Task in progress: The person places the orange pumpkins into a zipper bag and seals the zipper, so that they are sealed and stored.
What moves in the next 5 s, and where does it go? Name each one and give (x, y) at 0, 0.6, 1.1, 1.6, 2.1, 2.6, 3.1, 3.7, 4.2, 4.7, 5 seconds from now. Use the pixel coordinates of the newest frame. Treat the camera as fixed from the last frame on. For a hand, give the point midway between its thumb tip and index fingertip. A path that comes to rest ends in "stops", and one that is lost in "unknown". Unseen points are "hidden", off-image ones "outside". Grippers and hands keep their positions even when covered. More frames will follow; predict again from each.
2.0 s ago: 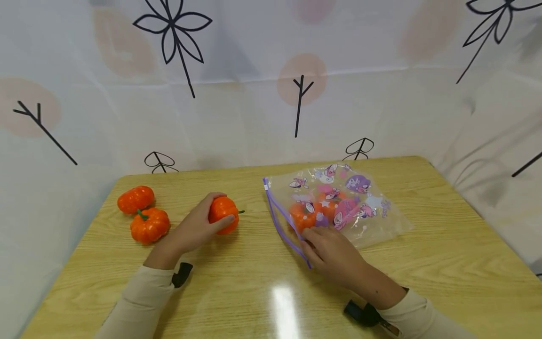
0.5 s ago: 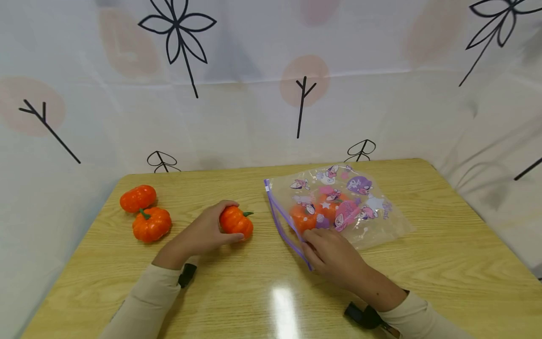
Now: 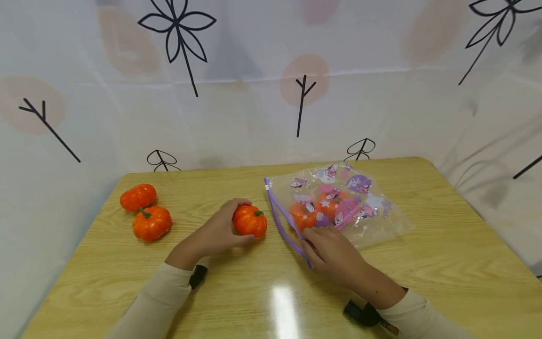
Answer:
small orange pumpkin: (250, 222) (266, 220) (275, 225) (279, 228) (285, 230) (290, 227) (294, 217) (289, 211) (288, 209) (289, 206) (297, 206)
left hand: (260, 221) (276, 219) (283, 224) (289, 228) (296, 228) (301, 224) (303, 218) (291, 211) (287, 212) (290, 210) (295, 213)

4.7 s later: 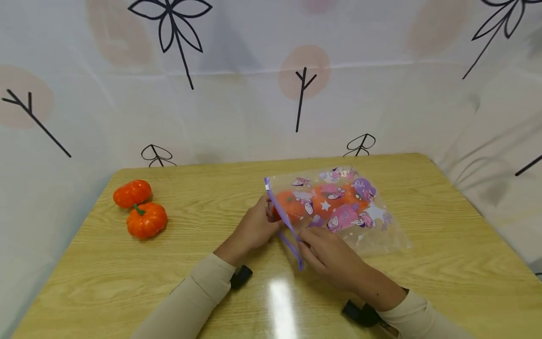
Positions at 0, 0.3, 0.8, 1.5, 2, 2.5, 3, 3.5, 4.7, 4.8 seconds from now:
small orange pumpkin: (288, 206) (296, 205) (302, 207) stops
small orange pumpkin: (147, 220) (147, 220) (147, 220) (147, 220) (147, 220) (147, 220) (147, 220) (147, 221) (158, 218) (162, 217)
left hand: (289, 208) (294, 211) (292, 211) (274, 201) (255, 199) (223, 200) (188, 194) (167, 193) (182, 202) (185, 204)
right hand: (307, 250) (307, 250) (308, 251) (312, 246) stops

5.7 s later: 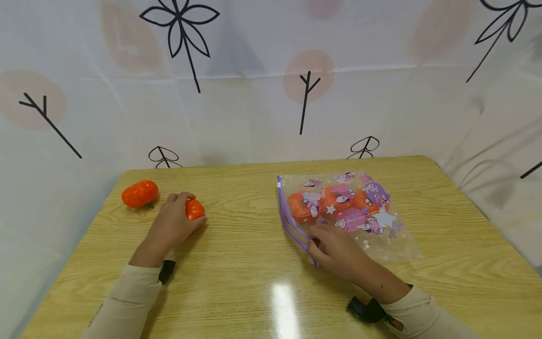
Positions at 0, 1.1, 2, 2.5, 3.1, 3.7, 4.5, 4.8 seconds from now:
small orange pumpkin: (189, 212) (230, 211) (278, 221) (289, 230) (288, 230) (289, 231) (291, 222) (291, 221)
left hand: (206, 208) (245, 207) (292, 221) (302, 226) (304, 223) (302, 221) (302, 217) (301, 217)

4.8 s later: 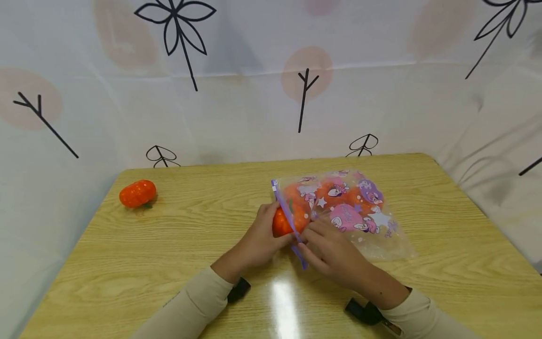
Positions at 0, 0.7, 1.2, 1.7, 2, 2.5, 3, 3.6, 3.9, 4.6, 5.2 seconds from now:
clear printed zipper bag: (341, 215) (341, 215) (342, 217) (343, 217) (342, 217) (342, 217) (340, 214) (333, 204) stops
left hand: (300, 216) (301, 216) (306, 219) (309, 221) (308, 222) (300, 224) (298, 221) (291, 217) (293, 219) (291, 218) (275, 206)
right hand: (307, 248) (306, 246) (305, 248) (303, 251) (304, 249) (309, 252) (312, 263) (314, 255) (314, 261) stops

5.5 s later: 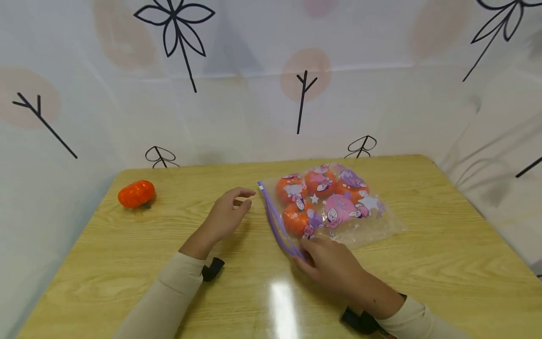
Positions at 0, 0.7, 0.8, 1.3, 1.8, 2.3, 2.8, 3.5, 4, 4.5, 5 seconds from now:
small orange pumpkin: (136, 194) (136, 194) (136, 194) (136, 194) (139, 192) (146, 193) (148, 193) (181, 184) (208, 192) (227, 204) (242, 216)
left hand: (261, 197) (211, 178) (203, 178) (171, 179) (159, 186) (159, 192) (160, 191) (187, 180) (214, 182) (233, 194) (249, 203)

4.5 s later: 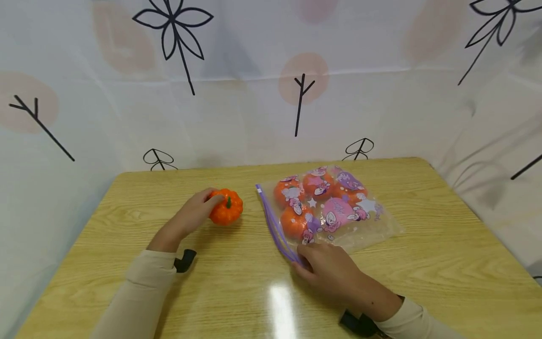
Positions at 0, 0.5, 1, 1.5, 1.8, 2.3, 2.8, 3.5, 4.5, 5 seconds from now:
small orange pumpkin: (225, 207) (240, 219) (252, 228) (259, 229) (262, 229) (267, 233) (272, 229) (274, 230) (281, 228) (285, 223)
left hand: (231, 197) (247, 206) (259, 213) (264, 216) (267, 216) (270, 218) (273, 215) (275, 218) (282, 224) (281, 224)

